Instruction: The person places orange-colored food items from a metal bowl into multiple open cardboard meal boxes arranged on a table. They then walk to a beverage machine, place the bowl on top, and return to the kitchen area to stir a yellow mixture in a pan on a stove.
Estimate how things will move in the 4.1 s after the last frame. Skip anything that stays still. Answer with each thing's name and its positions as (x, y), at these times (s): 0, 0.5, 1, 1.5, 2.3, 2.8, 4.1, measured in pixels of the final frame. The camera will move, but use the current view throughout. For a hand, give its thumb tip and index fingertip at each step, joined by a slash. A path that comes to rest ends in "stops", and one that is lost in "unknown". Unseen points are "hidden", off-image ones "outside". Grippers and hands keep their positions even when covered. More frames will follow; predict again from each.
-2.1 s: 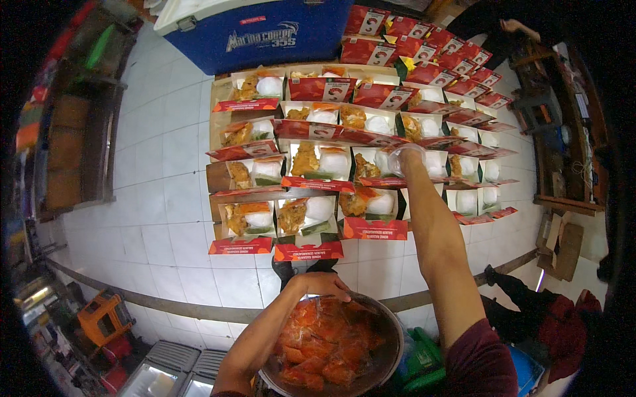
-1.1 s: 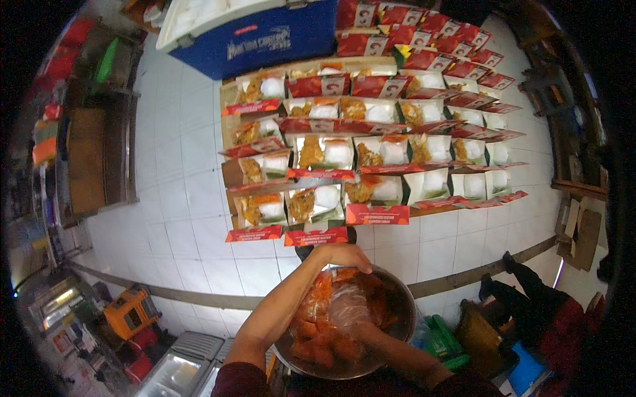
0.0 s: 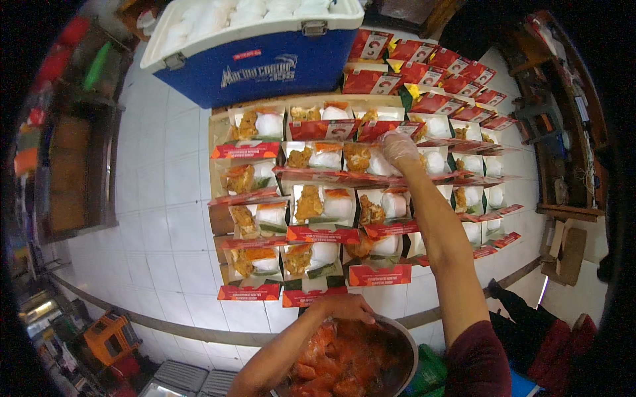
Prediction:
metal bowl of sauce packets: (343, 363) (369, 359) (404, 350) (402, 348) (408, 335) (412, 334) (401, 360)
orange sauce packet: hidden hidden hidden hidden (439, 256) (390, 102) (391, 112)
left hand: (371, 323)/(372, 318) (388, 318)/(388, 311) (409, 302)/(403, 297) (395, 298)/(391, 292) (397, 286)/(392, 279) (398, 293)/(388, 289) (407, 314)/(401, 309)
right hand: (386, 145)/(387, 144) (378, 145)/(384, 146) (369, 338)/(363, 328) (413, 329)/(403, 320) (440, 272)/(428, 247) (389, 102)/(388, 97) (406, 354)/(406, 346)

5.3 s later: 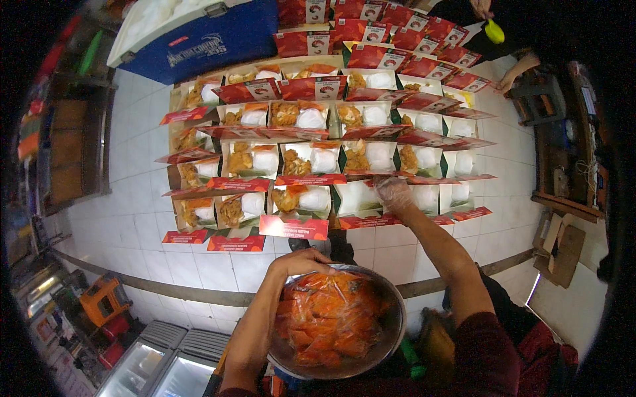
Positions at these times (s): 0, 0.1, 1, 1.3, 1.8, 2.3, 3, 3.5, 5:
orange sauce packet: hidden hidden hidden hidden hidden hidden hidden (351, 302) (384, 141)
left hand: (334, 274)/(333, 274) (335, 274)/(333, 274) (339, 274)/(338, 271) (334, 273)/(332, 269) (341, 269)/(339, 265) stops
right hand: (385, 190)/(382, 182) (384, 191)/(382, 183) (330, 314)/(328, 301) (338, 307)/(334, 298) (351, 294)/(350, 290) (342, 299)/(341, 298) (336, 311)/(347, 303) (344, 315)/(341, 298) (389, 151)/(388, 146)

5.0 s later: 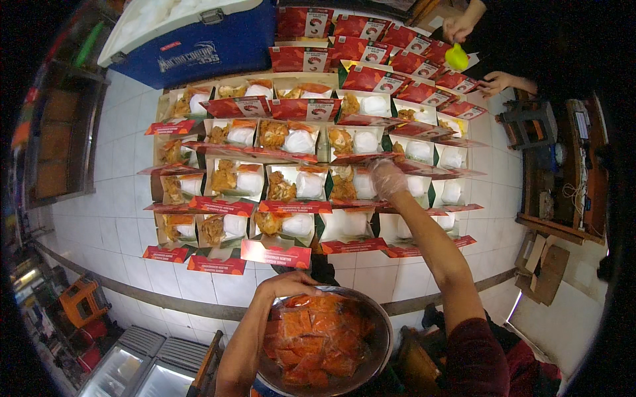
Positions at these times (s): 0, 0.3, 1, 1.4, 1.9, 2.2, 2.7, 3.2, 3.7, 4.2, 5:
metal bowl of sauce packets: (324, 341) (325, 340) (322, 340) (321, 341) (317, 341) (317, 341) (318, 338) (316, 337) (304, 343) (289, 349) (312, 333)
orange sauce packet: hidden hidden hidden hidden (368, 263) (377, 128) (374, 121) hidden hidden hidden hidden
left hand: (321, 295)/(319, 292) (321, 293)/(319, 289) (321, 295)/(319, 292) (326, 291)/(324, 287) (315, 293)/(313, 288) (317, 292)/(314, 288) (316, 291)/(316, 288) (315, 289)/(314, 284) (314, 295)/(312, 290) (299, 301)/(302, 294) (304, 288)/(304, 282)
right hand: (377, 177)/(377, 172) (376, 179)/(378, 175) (372, 178)/(374, 174) (301, 331)/(305, 326) (368, 270)/(364, 253) (373, 132)/(375, 127) (374, 126)/(376, 126) (325, 280)/(324, 272) (269, 326)/(270, 319) (258, 345)/(268, 337) (410, 74)/(406, 69)

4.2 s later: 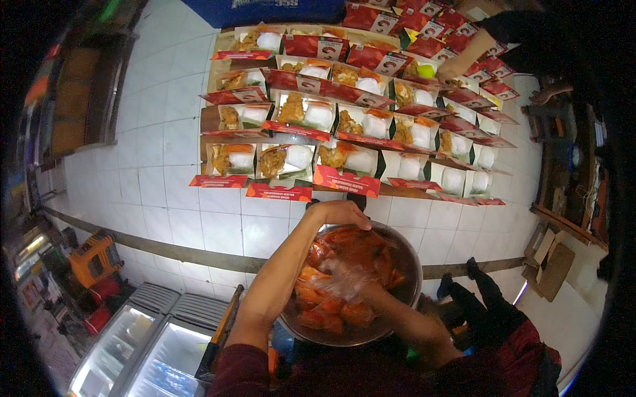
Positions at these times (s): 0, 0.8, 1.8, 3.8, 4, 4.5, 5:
metal bowl of sauce packets: (349, 284) (378, 264) (391, 249) (415, 216) (410, 210) (411, 212) (424, 235)
orange sauce packet: hidden (476, 42) (430, 62) stops
orange sauce packet: hidden hidden hidden (459, 25) (443, 33) (435, 41) (458, 24)
left hand: (368, 230)/(364, 227) (375, 215)/(368, 214) (374, 210)/(367, 214) (402, 193)/(389, 198) (397, 194)/(383, 199) (393, 191)/(382, 194) (408, 190)/(394, 192)
right hand: (317, 280)/(326, 273) (477, 50)/(472, 45) (427, 64)/(430, 66) (456, 30)/(452, 30) (436, 33)/(436, 34) (434, 40)/(434, 43) (462, 122)/(453, 121)

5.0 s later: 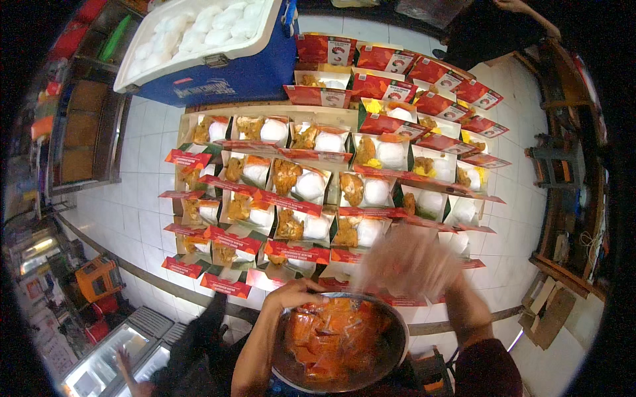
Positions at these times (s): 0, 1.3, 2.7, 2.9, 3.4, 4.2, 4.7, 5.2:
metal bowl of sauce packets: (338, 343) (347, 365) (353, 369) (352, 370) (352, 368) (345, 363) (351, 335) (354, 356)
left hand: (326, 305)/(323, 297) (366, 328)/(361, 322) (360, 334)/(357, 327) (361, 336)/(359, 329) (360, 334)/(359, 326) (360, 328)/(359, 324) (363, 324)/(358, 321) (371, 328)/(365, 321)
right hand: (364, 270)/(367, 256) (332, 384)/(343, 380) (420, 260)/(418, 252) (418, 263)/(417, 255) (419, 267)/(420, 257) (396, 325)/(402, 318) (353, 319)/(355, 311) (337, 352)/(334, 344)

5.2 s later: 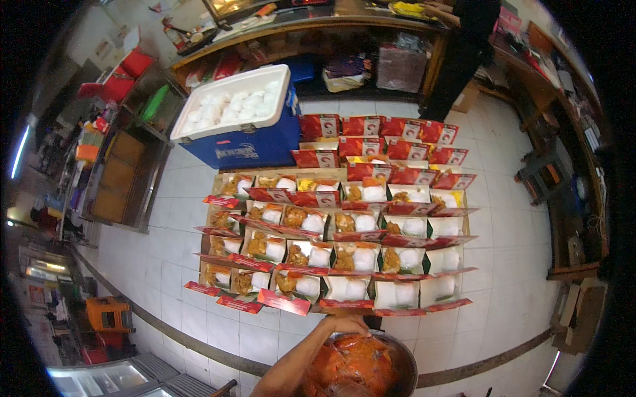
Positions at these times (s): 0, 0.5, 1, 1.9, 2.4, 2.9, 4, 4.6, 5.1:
metal bowl of sauce packets: (358, 371) (357, 380) (367, 379) (369, 372) (365, 378) (363, 378) (370, 370) (370, 373) (369, 375)
orange sauce packet: hidden (386, 373) (443, 282) (450, 274) hidden hidden hidden hidden hidden
orange sauce packet: hidden hidden hidden hidden hidden (457, 297) (450, 243) hidden hidden
right hand: (341, 373)/(339, 367) (394, 380)/(381, 374) (444, 287)/(445, 280) (373, 358)/(380, 353) (316, 371)/(317, 368) (457, 296)/(453, 297) (411, 330)/(406, 333) (348, 383)/(345, 377) (390, 368)/(384, 365)

